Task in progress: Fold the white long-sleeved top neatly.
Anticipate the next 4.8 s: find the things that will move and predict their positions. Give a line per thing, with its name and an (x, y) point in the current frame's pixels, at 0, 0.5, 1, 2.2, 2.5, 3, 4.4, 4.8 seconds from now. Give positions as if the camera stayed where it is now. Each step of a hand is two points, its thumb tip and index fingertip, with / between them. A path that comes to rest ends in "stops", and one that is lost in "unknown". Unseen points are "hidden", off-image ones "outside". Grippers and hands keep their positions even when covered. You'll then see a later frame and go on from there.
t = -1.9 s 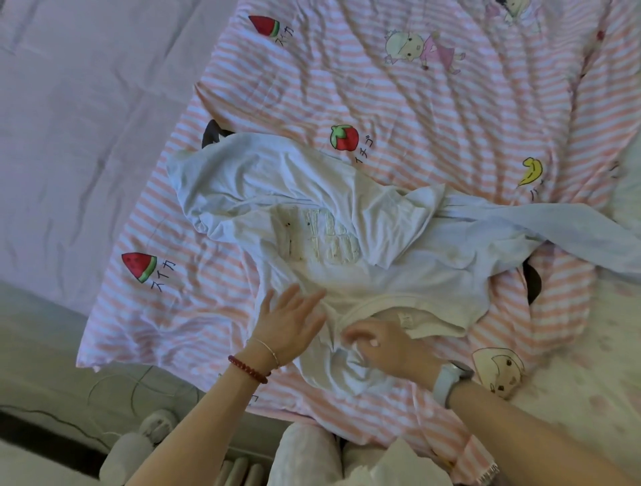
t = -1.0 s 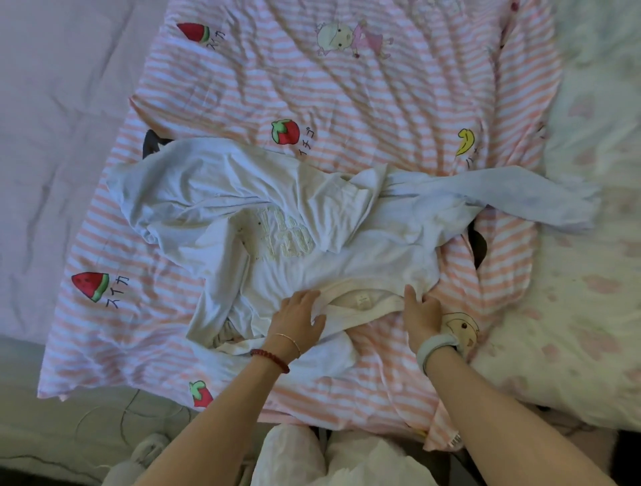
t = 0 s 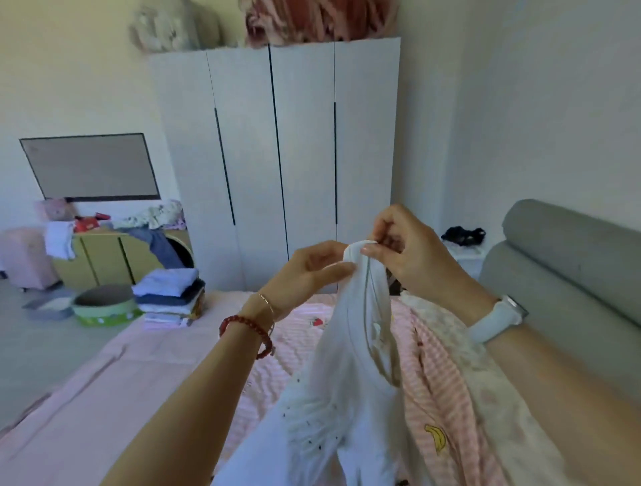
white long-sleeved top: (335, 411) (333, 378) (311, 390) outside outside outside outside outside
left hand: (350, 266)/(358, 262) (317, 169)/(319, 179) (256, 164)/(257, 174) (63, 435)/(83, 403) outside (136, 376)/(135, 384) outside outside
right hand: (360, 247)/(375, 236) (355, 320)/(353, 299) (359, 315)/(373, 328) (463, 338)/(462, 337) (533, 377)/(516, 357) (386, 322)/(387, 316) outside outside

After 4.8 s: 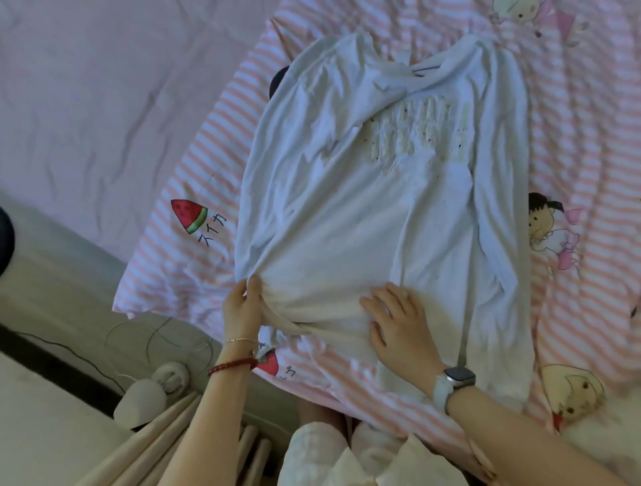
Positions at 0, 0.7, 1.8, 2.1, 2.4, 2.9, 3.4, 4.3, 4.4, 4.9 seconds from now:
white long-sleeved top: (391, 210) (390, 214) (388, 240) (435, 265) (456, 254) (430, 249) (452, 282) (453, 285) (463, 293) (477, 301)
left hand: (254, 275)/(265, 287) (266, 320)/(278, 326) (445, 390)/(444, 355) (568, 319)/(562, 284) (567, 326)/(560, 299) (457, 414)/(453, 361) (466, 414)/(467, 398) (465, 399)/(457, 394) (468, 415)/(464, 412) (451, 403)/(448, 382)
right hand: (375, 318)/(367, 301) (398, 343)/(388, 334) (515, 364)/(517, 357) outside outside (531, 367)/(535, 380) (613, 416)/(620, 396) outside/(635, 426) outside/(638, 429) outside

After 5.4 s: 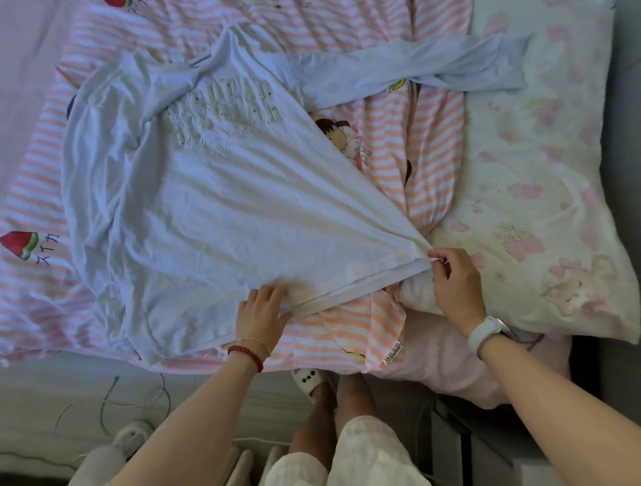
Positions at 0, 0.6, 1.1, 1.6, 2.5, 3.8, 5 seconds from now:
white long-sleeved top: (235, 195) (236, 193) (237, 190) (244, 154) (308, 19) (340, 54) (192, 167)
left hand: (285, 308)/(281, 290) (241, 355)/(254, 338) (304, 285)/(296, 253) (339, 101)/(336, 96) (450, 19)/(446, 9) (524, 64)/(537, 50) (98, 141)/(113, 145)
right hand: (436, 260)/(429, 253) (450, 266)/(436, 258) (378, 252)/(369, 229) (448, 79)/(451, 73) (575, 59)/(581, 64) (571, 55)/(558, 68) (129, 105)/(125, 92)

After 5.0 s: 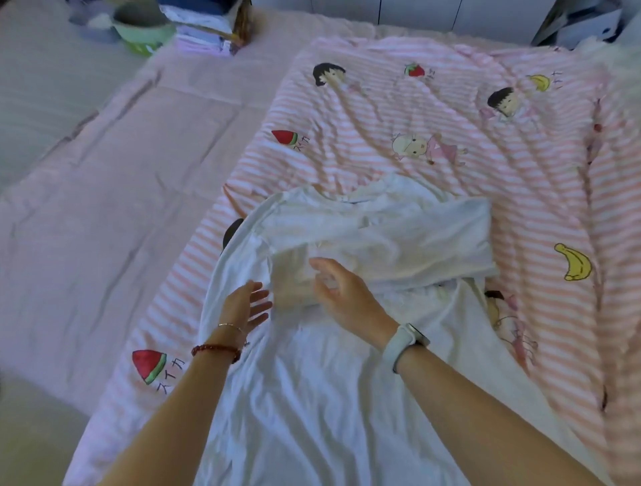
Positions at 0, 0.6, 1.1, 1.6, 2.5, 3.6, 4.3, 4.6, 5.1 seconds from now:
white long-sleeved top: (361, 356) (338, 322) (357, 292) (349, 263) (355, 316) (321, 328) (350, 330) (349, 338) (363, 334)
left hand: (254, 282)/(266, 287) (268, 243)/(268, 245) (299, 190)/(292, 193) (276, 165)/(281, 171) (230, 336)/(218, 345) (185, 428)/(181, 418) (152, 436)/(163, 427) (182, 395)/(193, 386) (288, 289)/(294, 266)
right hand: (311, 278)/(306, 258) (381, 290)/(377, 274) (405, 176)/(404, 170) (400, 144)/(402, 147) (272, 345)/(269, 326) (198, 346)/(192, 343) (221, 445)/(218, 457) (268, 400)/(265, 418) (408, 376)/(417, 355)

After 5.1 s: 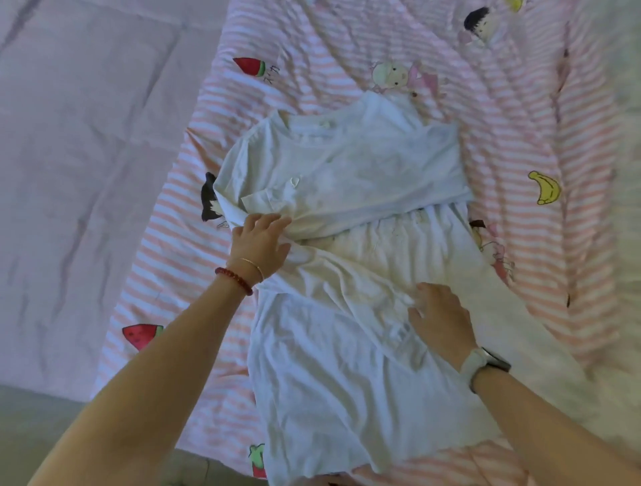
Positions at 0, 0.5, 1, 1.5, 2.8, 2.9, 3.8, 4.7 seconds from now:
white long-sleeved top: (366, 276) (368, 277) (367, 279) (369, 275) (377, 239) (378, 234) (357, 228) (380, 239)
left hand: (286, 241)/(288, 217) (265, 229)/(267, 233) (255, 229)/(254, 233) (251, 209)/(255, 214) (367, 222)/(369, 214) (377, 215)/(372, 216) (295, 140)/(287, 122) (296, 167)/(286, 175)
right hand: (413, 307)/(417, 288) (423, 332)/(425, 349) (403, 342)/(414, 358) (473, 268)/(475, 274) (471, 161)/(467, 164) (470, 157)/(464, 149) (403, 127)/(401, 109) (446, 155)/(437, 142)

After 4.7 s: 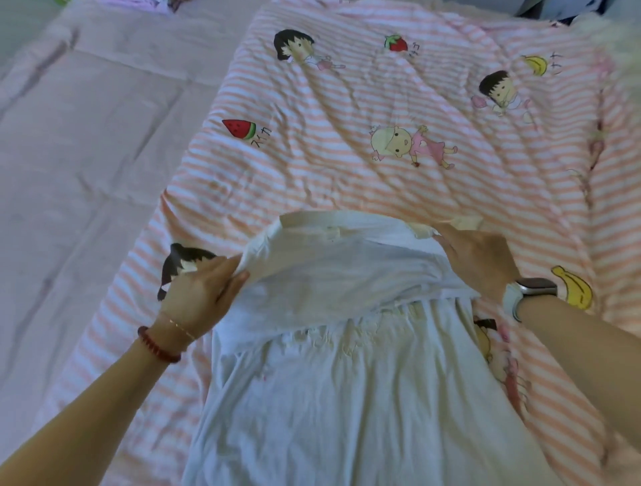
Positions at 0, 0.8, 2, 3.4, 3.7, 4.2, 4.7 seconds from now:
white long-sleeved top: (351, 351) (375, 466) (371, 455) (384, 441) (380, 434) (362, 439) (351, 391)
left hand: (248, 266)/(245, 265) outside/(258, 479) (216, 384)/(210, 418) (344, 331)/(335, 300) (345, 330)/(334, 300) (264, 361)/(265, 329) (245, 296)/(235, 283)
right hand: (444, 244)/(433, 228) (499, 477)/(480, 440) (316, 341)/(307, 309) (465, 299)/(469, 299) (452, 298)/(442, 287) (414, 314)/(404, 278) (426, 253)/(423, 232)

